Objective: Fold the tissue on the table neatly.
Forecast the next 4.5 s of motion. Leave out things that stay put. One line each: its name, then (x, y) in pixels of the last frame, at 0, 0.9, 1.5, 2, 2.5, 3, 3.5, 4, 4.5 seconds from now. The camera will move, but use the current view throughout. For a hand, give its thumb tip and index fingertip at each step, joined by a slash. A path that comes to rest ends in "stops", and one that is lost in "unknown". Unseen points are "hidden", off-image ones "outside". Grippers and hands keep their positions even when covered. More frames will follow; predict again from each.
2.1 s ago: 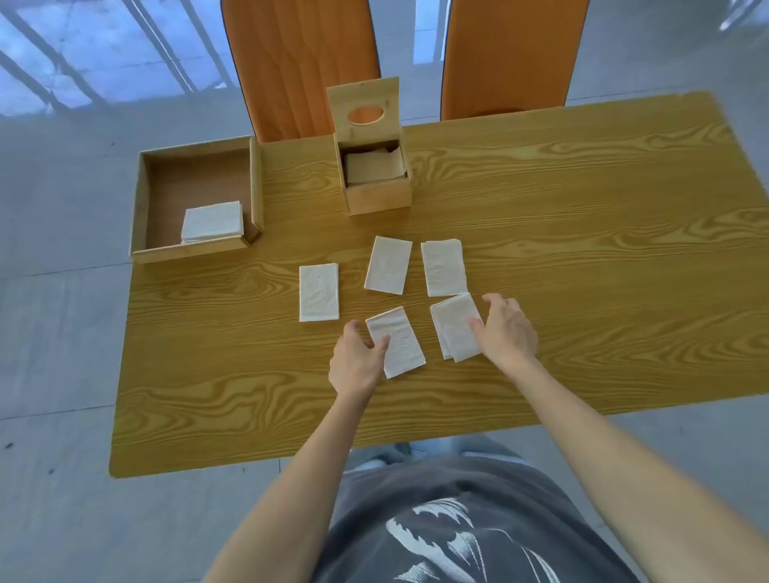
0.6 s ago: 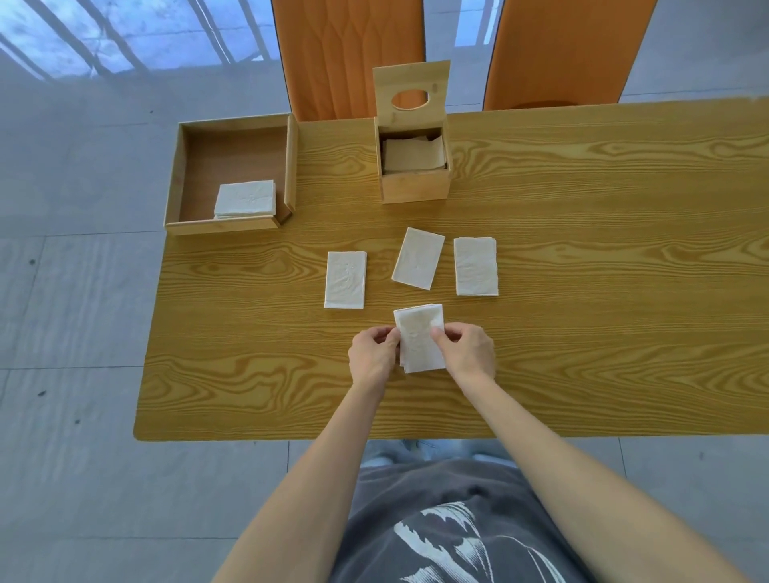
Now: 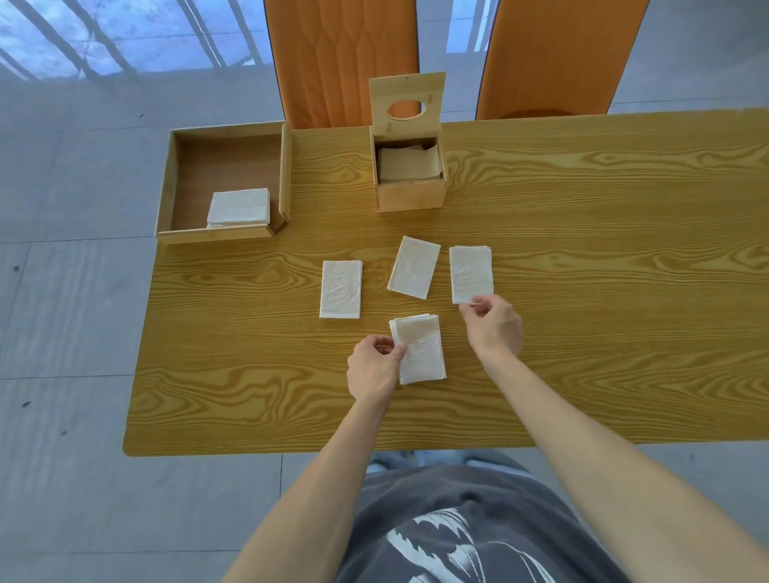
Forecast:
folded white tissue: (471, 274) (467, 285) (429, 337) (411, 349) (406, 346) (404, 345) (405, 345) (405, 361) hidden
folded white tissue: (413, 267) (413, 267) (413, 267) (413, 267) (413, 267) (413, 265) (415, 265) (415, 322) (403, 348)
left hand: (403, 340)/(392, 341) (399, 340)/(395, 346) (394, 338)/(396, 346) (386, 337)/(388, 348) (389, 339)/(381, 349) (387, 341)/(378, 348) (386, 341)/(378, 349) (384, 339)/(378, 348) (379, 343)/(378, 353)
right hand: (466, 301)/(476, 298) (479, 288)/(489, 286) (441, 341)/(445, 340) (423, 351)/(430, 352) (426, 290)/(439, 290) (413, 272)/(447, 268) (426, 271)/(434, 270) (431, 326)/(432, 325) (415, 350)/(421, 347)

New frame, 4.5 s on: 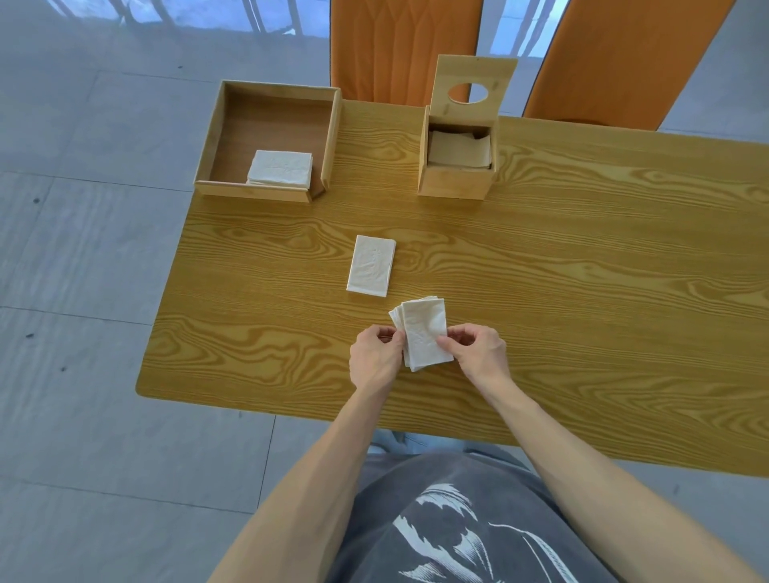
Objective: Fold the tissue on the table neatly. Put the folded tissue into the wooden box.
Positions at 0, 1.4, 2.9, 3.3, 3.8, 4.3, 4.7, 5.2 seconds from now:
folded white tissue: (425, 333) (411, 342) hidden hidden hidden hidden hidden hidden
folded white tissue: (371, 266) (369, 264) (418, 333) (414, 335) (424, 299) (436, 303) (450, 256) (465, 135)
left hand: (403, 323)/(400, 334) (398, 329)/(390, 337) (405, 327)/(394, 336) (409, 344)/(399, 337) (413, 316)/(386, 279) (416, 314)/(421, 296) (431, 248)/(433, 242) (445, 111)/(436, 114)
right hand: (438, 336)/(443, 334) (376, 274)/(388, 275) (430, 338)/(441, 327) (421, 344)/(434, 333) (436, 316)/(437, 306) (454, 308)/(452, 297) (468, 258)/(466, 247) (493, 118)/(496, 121)

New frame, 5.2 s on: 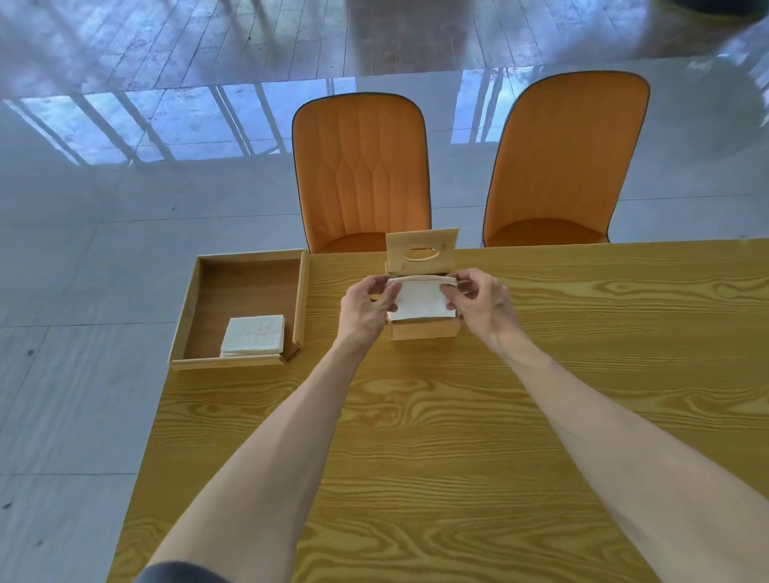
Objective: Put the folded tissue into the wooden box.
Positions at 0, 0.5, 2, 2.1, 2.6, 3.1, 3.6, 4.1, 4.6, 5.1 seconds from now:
stack of white tissues: (254, 335) (254, 335) (254, 335) (254, 335) (251, 331) (247, 331) (237, 316) (367, 381) (400, 391) (418, 303)
left hand: (398, 281)/(392, 279) (398, 282)/(391, 283) (223, 312)/(211, 313) (224, 310)/(215, 315) (230, 325)/(215, 325) (246, 333)/(231, 340) (238, 327)/(240, 316) (360, 390)/(362, 378) (391, 398)/(390, 386) (397, 291)/(392, 288)
right hand: (445, 283)/(449, 281) (444, 280)/(453, 278) (251, 329)/(273, 311) (252, 330)/(282, 312) (262, 336)/(259, 338) (264, 338)/(272, 340) (246, 326)/(281, 304) (385, 395)/(385, 380) (418, 401)/(417, 386) (446, 291)/(449, 291)

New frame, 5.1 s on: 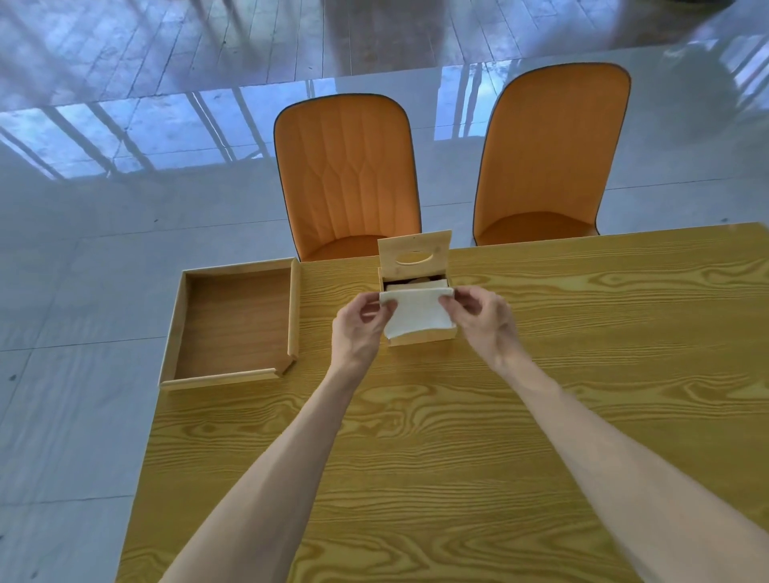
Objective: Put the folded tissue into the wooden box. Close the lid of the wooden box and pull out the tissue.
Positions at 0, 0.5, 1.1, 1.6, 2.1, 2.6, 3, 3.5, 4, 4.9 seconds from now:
stack of white tissues: (417, 311) (420, 295) (420, 293) (421, 295) (421, 295) (421, 295) (421, 295) (421, 295) (417, 293) (410, 289)
wooden box lid with oval hole: (415, 256) (415, 256) (415, 256) (415, 256) (416, 262) (418, 285) (418, 294) stops
left hand: (393, 298)/(387, 295) (391, 287)/(387, 285) (393, 289)/(383, 284) (369, 251)/(368, 270) (382, 248)/(376, 269) (391, 297)/(381, 297) (395, 316)/(379, 301) stops
right hand: (443, 296)/(446, 295) (443, 281)/(454, 279) (442, 282)/(451, 278) (461, 245)/(462, 255) (450, 237)/(451, 256) (450, 290)/(453, 282) (450, 308)/(457, 291) (440, 299)/(443, 284) (411, 287)/(410, 277) (420, 290)/(420, 286)

